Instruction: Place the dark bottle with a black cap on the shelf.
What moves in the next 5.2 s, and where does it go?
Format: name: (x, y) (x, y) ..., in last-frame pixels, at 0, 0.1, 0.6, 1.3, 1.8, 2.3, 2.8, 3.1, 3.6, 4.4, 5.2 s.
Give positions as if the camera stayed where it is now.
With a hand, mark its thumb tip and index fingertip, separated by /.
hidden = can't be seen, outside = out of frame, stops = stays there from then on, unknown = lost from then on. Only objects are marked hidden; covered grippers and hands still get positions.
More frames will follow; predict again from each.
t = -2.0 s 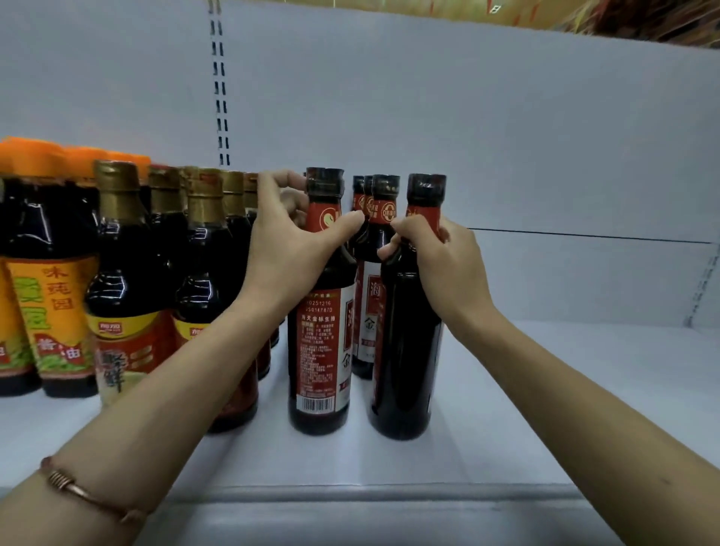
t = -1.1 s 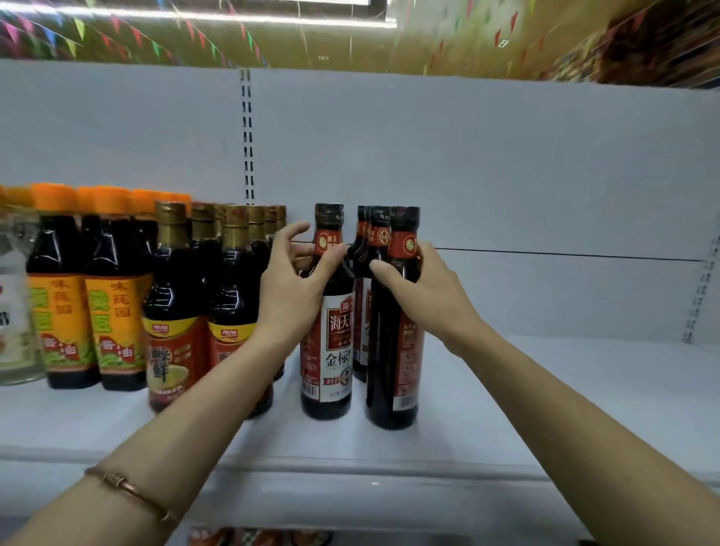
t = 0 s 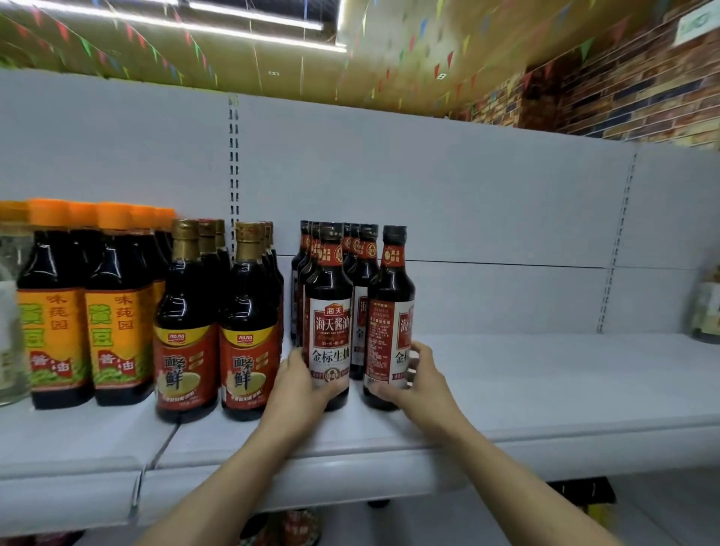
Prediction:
dark soy sauce bottle with black cap: (327, 319) (327, 318) (318, 317) (328, 316) (351, 319) (366, 345) hidden hidden hidden hidden hidden
dark soy sauce bottle with black cap: (388, 320) (387, 320) (378, 317) (373, 315) (396, 318) (417, 343) hidden hidden hidden hidden hidden
left hand: (346, 378)/(314, 344) (345, 375)/(318, 346) (332, 374)/(304, 346) (333, 372)/(306, 351) (335, 384)/(322, 364) (193, 542)/(204, 538) unknown
right hand: (369, 388)/(397, 346) (360, 389)/(390, 354) (350, 377)/(382, 353) (355, 371)/(380, 345) (376, 365)/(392, 331) (208, 501)/(209, 489) unknown

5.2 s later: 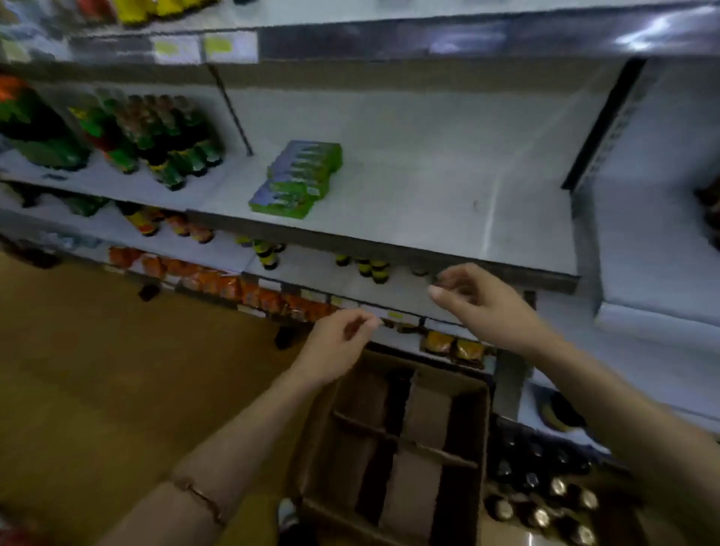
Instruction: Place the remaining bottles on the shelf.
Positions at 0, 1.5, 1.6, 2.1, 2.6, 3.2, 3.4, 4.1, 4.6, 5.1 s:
dark soy sauce bottle with black cap: hidden (403, 386) (402, 386) (399, 383) (400, 372) (432, 321) (446, 327) hidden hidden hidden
left hand: (375, 319)/(382, 324) (404, 390)/(401, 373) (405, 389)/(404, 372) (410, 379)/(408, 375) (413, 372)/(415, 368) (437, 324)/(451, 323) (434, 337)/(464, 327) unknown
right hand: (429, 286)/(438, 272) (403, 389)/(426, 374) (402, 392)/(426, 377) (399, 395)/(422, 379) (394, 391)/(428, 365) (389, 368)/(435, 332) (382, 378)/(427, 355) outside unknown

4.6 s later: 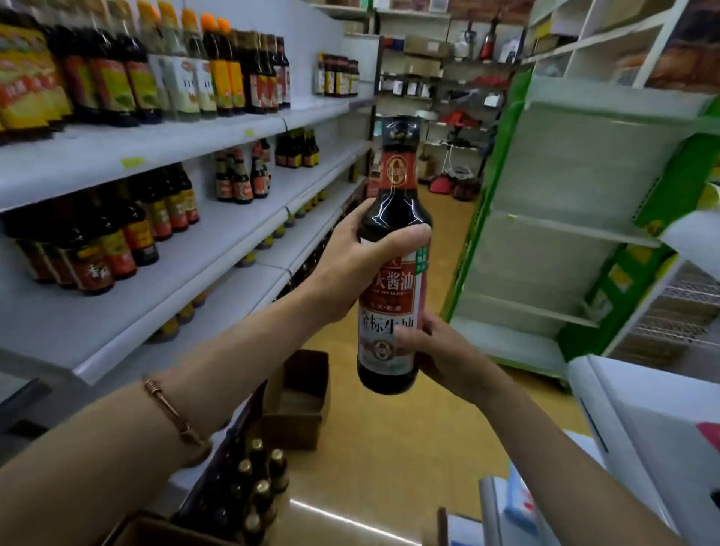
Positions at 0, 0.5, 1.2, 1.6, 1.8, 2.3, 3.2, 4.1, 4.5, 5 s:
dark soy sauce bottle with black cap: (393, 261) (394, 160) (404, 121) (389, 110) (381, 99) (364, 85) (314, 69) (288, 72) (271, 71) (261, 70)
left hand: (423, 235)/(413, 217) (411, 137)/(409, 137) (417, 108)/(408, 102) (395, 92)/(390, 91) (387, 81)/(382, 82) (368, 71)/(362, 68) (317, 55)/(309, 54) (289, 61)/(282, 57) (267, 60)/(261, 58) (260, 58)/(252, 52)
right hand: (378, 346)/(366, 303) (376, 209)/(376, 197) (395, 156)/(393, 139) (382, 138)/(379, 126) (375, 122)/(373, 108) (360, 109)/(357, 100) (314, 92)/(303, 83) (286, 95)/(274, 84) (269, 97)/(265, 88) (262, 100)/(252, 89)

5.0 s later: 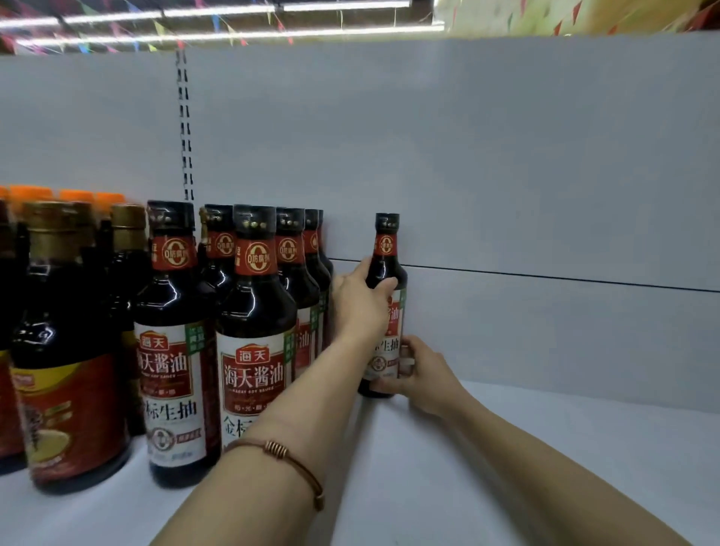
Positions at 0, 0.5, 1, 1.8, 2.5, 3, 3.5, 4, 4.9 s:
dark soy sauce bottle with black cap: (384, 306) (378, 304) (375, 301) (358, 298) (377, 296) (374, 294) (370, 301) (370, 301) hidden
left hand: (395, 274)/(384, 256) (383, 274)/(381, 271) (383, 332)/(386, 295) (376, 403)/(385, 383) (377, 415)/(388, 403) (375, 414)/(384, 400) (206, 517)/(224, 485) unknown
right hand: (372, 388)/(388, 346) (366, 379)/(383, 342) (370, 375)/(382, 347) (354, 370)/(374, 342) (368, 378)/(391, 348) (366, 369)/(386, 346) (250, 420)/(269, 405) unknown

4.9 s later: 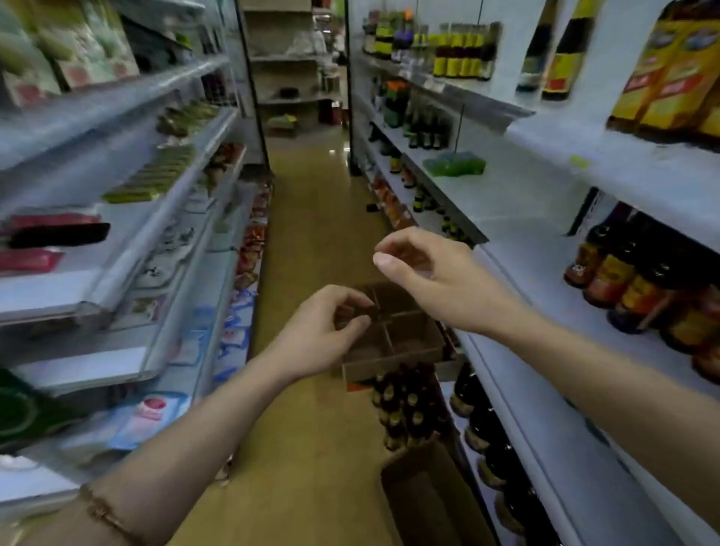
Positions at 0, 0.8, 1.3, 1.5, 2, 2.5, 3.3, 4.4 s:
dark soy sauce bottle with black cap: hidden hidden hidden hidden hidden (401, 377) (400, 379) (415, 289)
dark soy sauce bottle with black cap: hidden hidden hidden hidden hidden hidden (404, 389) (427, 290)
left hand: (371, 315)/(377, 303) (387, 299)/(396, 297) (395, 302)/(402, 301) (396, 320)/(401, 320) (398, 360)/(408, 359) (399, 376)/(411, 375) (400, 384)/(406, 380) (433, 288)/(427, 287)
right hand: (375, 252)/(373, 248) (405, 264)/(412, 266) (405, 280)/(408, 281) (415, 304)/(417, 301) (406, 351)/(407, 345) (398, 386)/(407, 380) (397, 386)/(399, 383) (430, 275)/(435, 289)

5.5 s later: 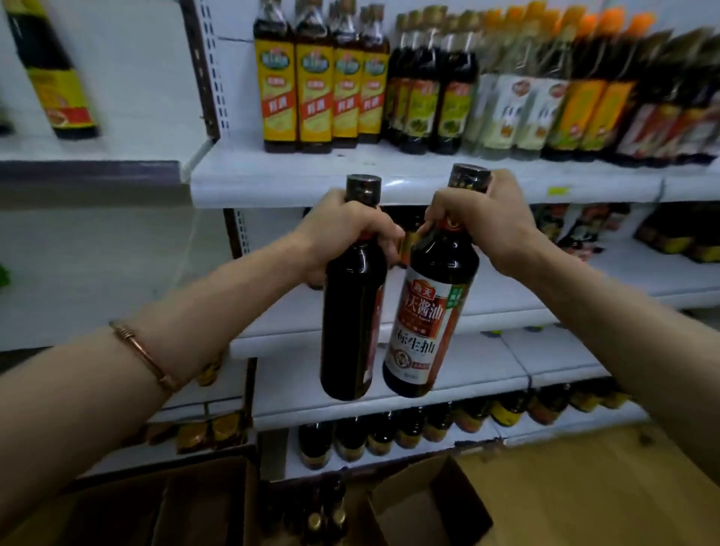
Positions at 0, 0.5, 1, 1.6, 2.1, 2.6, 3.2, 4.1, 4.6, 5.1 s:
dark soy sauce bottle with black cap: (353, 293) (640, 253) outside outside outside outside outside outside outside outside
dark soy sauce bottle with black cap: (435, 287) outside outside outside outside outside outside outside outside outside
left hand: (396, 237)/(389, 246) (714, 189)/(719, 194) outside outside outside outside outside outside outside outside
right hand: (423, 212)/(433, 222) outside outside outside outside outside outside outside outside outside

